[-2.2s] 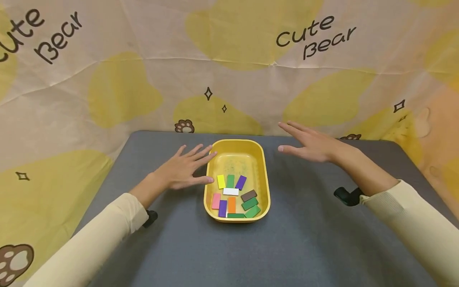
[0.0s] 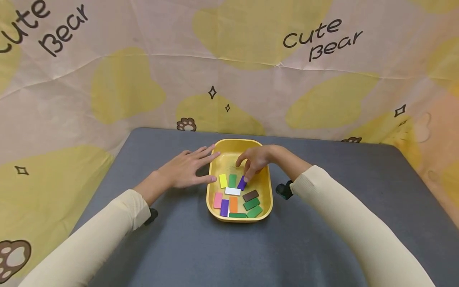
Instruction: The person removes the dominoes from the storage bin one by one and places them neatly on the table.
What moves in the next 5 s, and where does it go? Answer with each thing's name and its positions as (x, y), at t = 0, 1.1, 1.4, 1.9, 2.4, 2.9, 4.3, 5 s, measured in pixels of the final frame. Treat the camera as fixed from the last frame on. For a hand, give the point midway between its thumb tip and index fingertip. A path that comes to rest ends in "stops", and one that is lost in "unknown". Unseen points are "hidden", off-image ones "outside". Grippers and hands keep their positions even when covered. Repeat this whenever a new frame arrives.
purple domino: (242, 183) (239, 186) (238, 187) (239, 188) (247, 172) (276, 150) (284, 153) (284, 154)
right hand: (238, 174) (230, 175) (231, 176) (235, 180) (246, 168) (275, 147) (287, 150) (287, 151)

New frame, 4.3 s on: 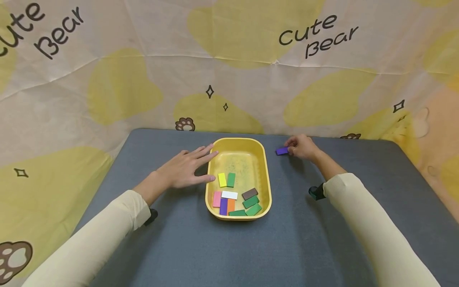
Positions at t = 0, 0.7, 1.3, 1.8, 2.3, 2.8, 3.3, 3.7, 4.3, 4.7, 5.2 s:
right hand: (285, 149) (285, 150) (285, 150) (284, 148) (263, 134) (238, 151) (230, 171) (227, 173) stops

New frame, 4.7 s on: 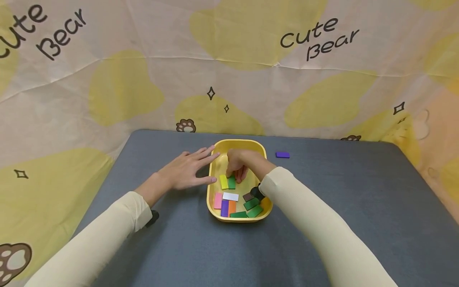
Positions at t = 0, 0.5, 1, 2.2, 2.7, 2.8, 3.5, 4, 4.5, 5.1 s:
green domino: (232, 183) (234, 182) (241, 168) (285, 144) (300, 151) (301, 153) stops
right hand: (227, 177) (228, 175) (237, 162) (287, 141) (302, 150) (303, 152) (303, 155) (303, 156) (305, 153) (272, 139)

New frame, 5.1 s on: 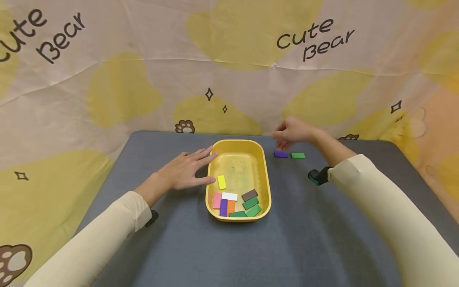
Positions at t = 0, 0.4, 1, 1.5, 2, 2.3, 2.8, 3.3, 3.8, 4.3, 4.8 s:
yellow domino: (222, 182) (222, 182) (222, 182) (222, 182) (219, 184) (219, 185) (217, 186) (217, 186) (225, 175) (244, 152) (260, 142)
right hand: (269, 139) (244, 149) (222, 170) (217, 175) (215, 178) (214, 179) (214, 180) (213, 181) (222, 169) (242, 148) (261, 140)

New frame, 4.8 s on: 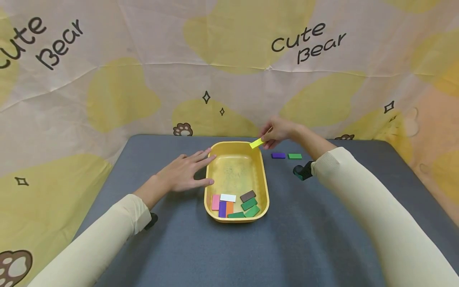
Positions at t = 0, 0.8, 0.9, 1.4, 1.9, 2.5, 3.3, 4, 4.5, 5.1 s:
yellow domino: (257, 143) (274, 151) (275, 153) (278, 160) stops
right hand: (258, 141) (275, 149) (276, 152) (280, 158) (283, 160) (282, 161) (278, 146) (249, 147) (240, 171) (238, 187)

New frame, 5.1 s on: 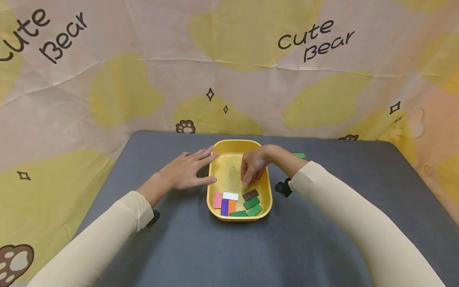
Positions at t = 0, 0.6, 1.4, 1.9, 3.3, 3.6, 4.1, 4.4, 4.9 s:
brown domino: (250, 195) (250, 195) (253, 199) (254, 202) (252, 207) (251, 207) (252, 207) (252, 201) (255, 181)
right hand: (242, 185) (243, 191) (243, 194) (243, 197) (243, 204) (241, 205) (241, 205) (244, 199) (249, 179)

